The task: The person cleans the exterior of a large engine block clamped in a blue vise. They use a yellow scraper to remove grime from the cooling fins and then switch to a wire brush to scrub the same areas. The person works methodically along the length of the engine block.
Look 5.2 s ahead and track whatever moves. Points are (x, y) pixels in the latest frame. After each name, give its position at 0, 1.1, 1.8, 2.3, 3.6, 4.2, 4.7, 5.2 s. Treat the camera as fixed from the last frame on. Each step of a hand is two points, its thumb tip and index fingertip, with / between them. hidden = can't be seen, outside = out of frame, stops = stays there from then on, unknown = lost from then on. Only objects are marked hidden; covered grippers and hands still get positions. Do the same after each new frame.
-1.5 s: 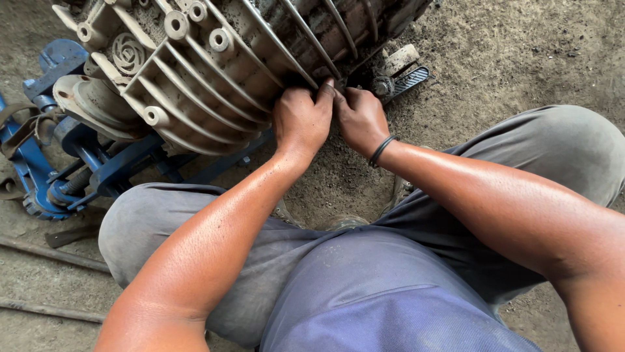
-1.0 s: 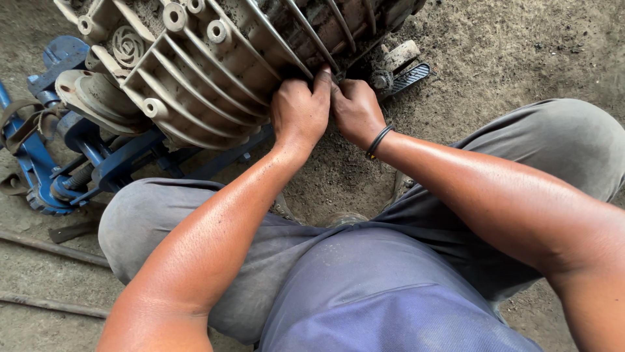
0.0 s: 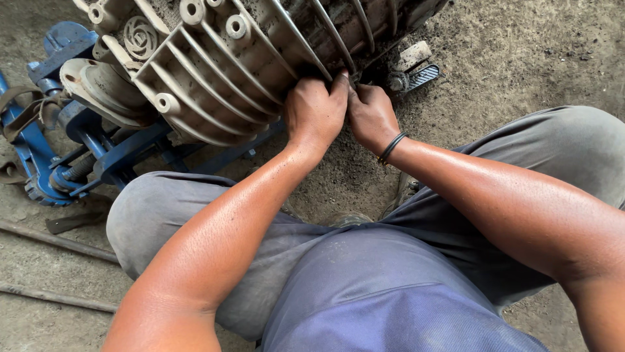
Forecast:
left hand: (346, 73)/(334, 98) (347, 71)/(332, 104) (341, 60)/(335, 106) (347, 72)/(333, 96) (342, 69)/(332, 112) (345, 73)/(333, 93) (344, 74)/(335, 97) (343, 71)/(331, 102)

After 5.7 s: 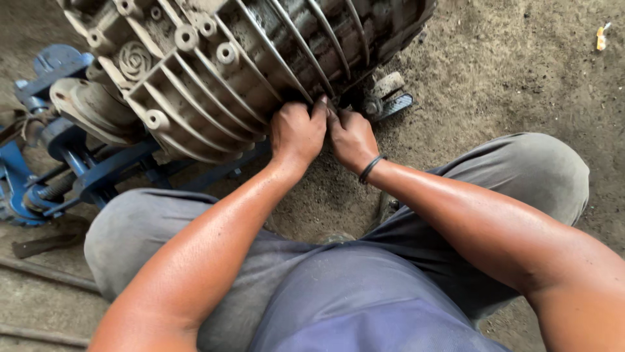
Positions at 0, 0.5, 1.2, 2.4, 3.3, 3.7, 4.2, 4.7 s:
yellow hacksaw-blade scraper: hidden hidden (364, 188) (361, 177) (357, 150) (346, 152) (345, 165) (365, 154)
left hand: (326, 96)/(315, 121) (325, 90)/(315, 120) (331, 93)/(316, 118) (316, 83)/(313, 127) (300, 69)/(323, 123) (295, 63)/(315, 112) (312, 81)/(336, 123) (298, 85)/(329, 121)
right hand: (328, 106)/(333, 122) (330, 106)/(332, 121) (329, 105)/(330, 124) (321, 100)/(324, 118) (316, 100)/(312, 117) (317, 102)/(309, 119) (313, 107)/(308, 122) (331, 130)/(337, 144)

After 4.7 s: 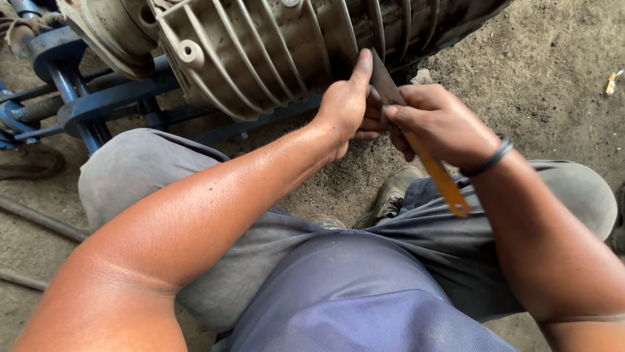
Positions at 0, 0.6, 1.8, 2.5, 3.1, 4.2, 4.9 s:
yellow hacksaw-blade scraper: (415, 142) (364, 158) hidden hidden hidden hidden hidden
left hand: (363, 55)/(380, 102) (375, 83)/(358, 95) (371, 82)/(368, 77) (392, 101)/(368, 63) (389, 101)/(370, 64) (391, 94)/(370, 55) (394, 86)/(372, 64)
right hand: (389, 109)/(390, 125) (360, 116)/(365, 105) (347, 118)/(352, 118) (355, 108)/(354, 105) (356, 111)/(347, 106) (356, 104)/(352, 105) (346, 108)/(357, 94)

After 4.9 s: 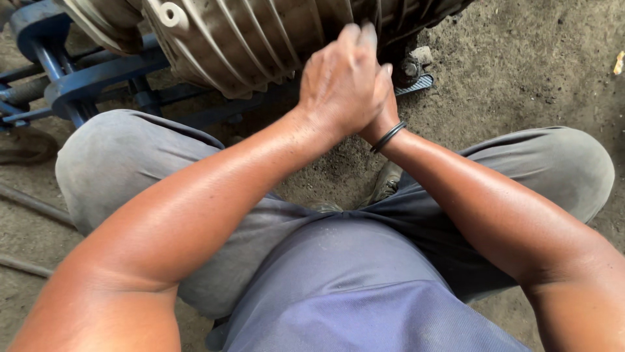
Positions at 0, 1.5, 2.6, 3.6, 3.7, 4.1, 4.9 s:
yellow hacksaw-blade scraper: hidden (349, 155) (367, 97) (348, 165) (347, 169) (343, 170) (347, 158)
left hand: (385, 69)/(362, 46) (371, 11)/(367, 23) outside/(365, 2) (355, 20)/(356, 0) (354, 17)/outside (350, 20)/(355, 11) outside/(353, 13)
right hand: (336, 94)/(347, 80) (343, 69)/(330, 68) (375, 49)/(361, 69) (351, 67)/(340, 81) (354, 64)/(344, 76) (348, 70)/(337, 86) (352, 51)/(348, 74)

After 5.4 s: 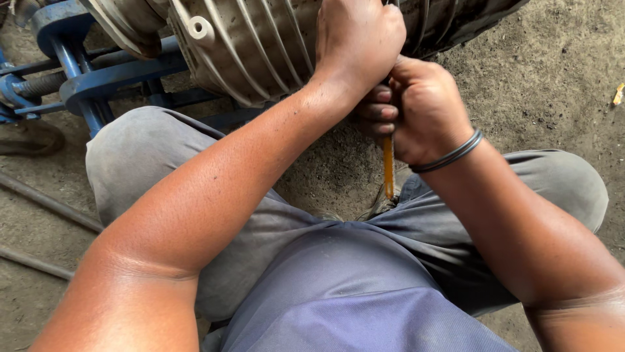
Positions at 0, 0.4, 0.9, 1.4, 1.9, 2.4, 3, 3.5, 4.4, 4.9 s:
yellow hacksaw-blade scraper: (388, 152) (451, 119) (420, 123) (348, 160) hidden hidden (355, 145) (357, 159) hidden hidden
left hand: (381, 12)/(379, 30) (408, 1)/(393, 11) (401, 47)/(375, 11) (377, 52)/(379, 48) (377, 42)/(380, 16) (378, 53)/(385, 16) (378, 22)/(389, 10) (382, 52)/(385, 20) (389, 96)/(386, 50) (392, 90)/(387, 34)
right hand: (383, 56)/(389, 83) (423, 20)/(426, 57) (414, 68)/(396, 102) (366, 98)/(356, 96) (372, 86)/(364, 81) (380, 90)/(372, 74) (379, 72)/(370, 74) (385, 87)/(374, 79) (363, 99)/(354, 109) (367, 94)/(359, 103)

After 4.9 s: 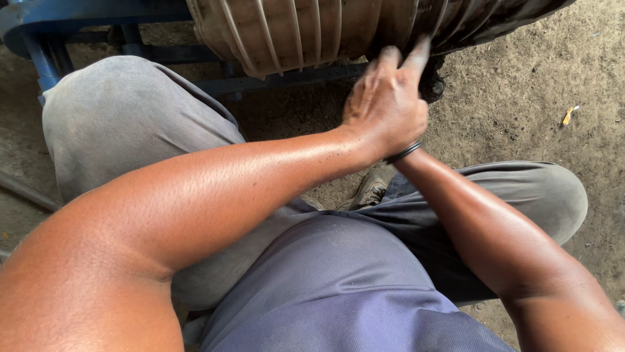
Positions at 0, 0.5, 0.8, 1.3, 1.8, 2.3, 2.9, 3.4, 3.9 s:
left hand: (407, 98)/(416, 36) (408, 99)/(414, 32) (405, 102)/(410, 56) (401, 109)/(404, 72) (410, 104)/(418, 47) (417, 100)/(424, 32) (418, 100)/(425, 34) (410, 100)/(414, 49) (411, 101)/(405, 67)
right hand: (370, 93)/(358, 101) (369, 94)/(356, 100) (363, 97)/(351, 103) (358, 96)/(347, 102) (359, 97)/(348, 102) (373, 93)/(362, 98) (378, 88)/(366, 92) (368, 95)/(357, 99) (369, 93)/(359, 96)

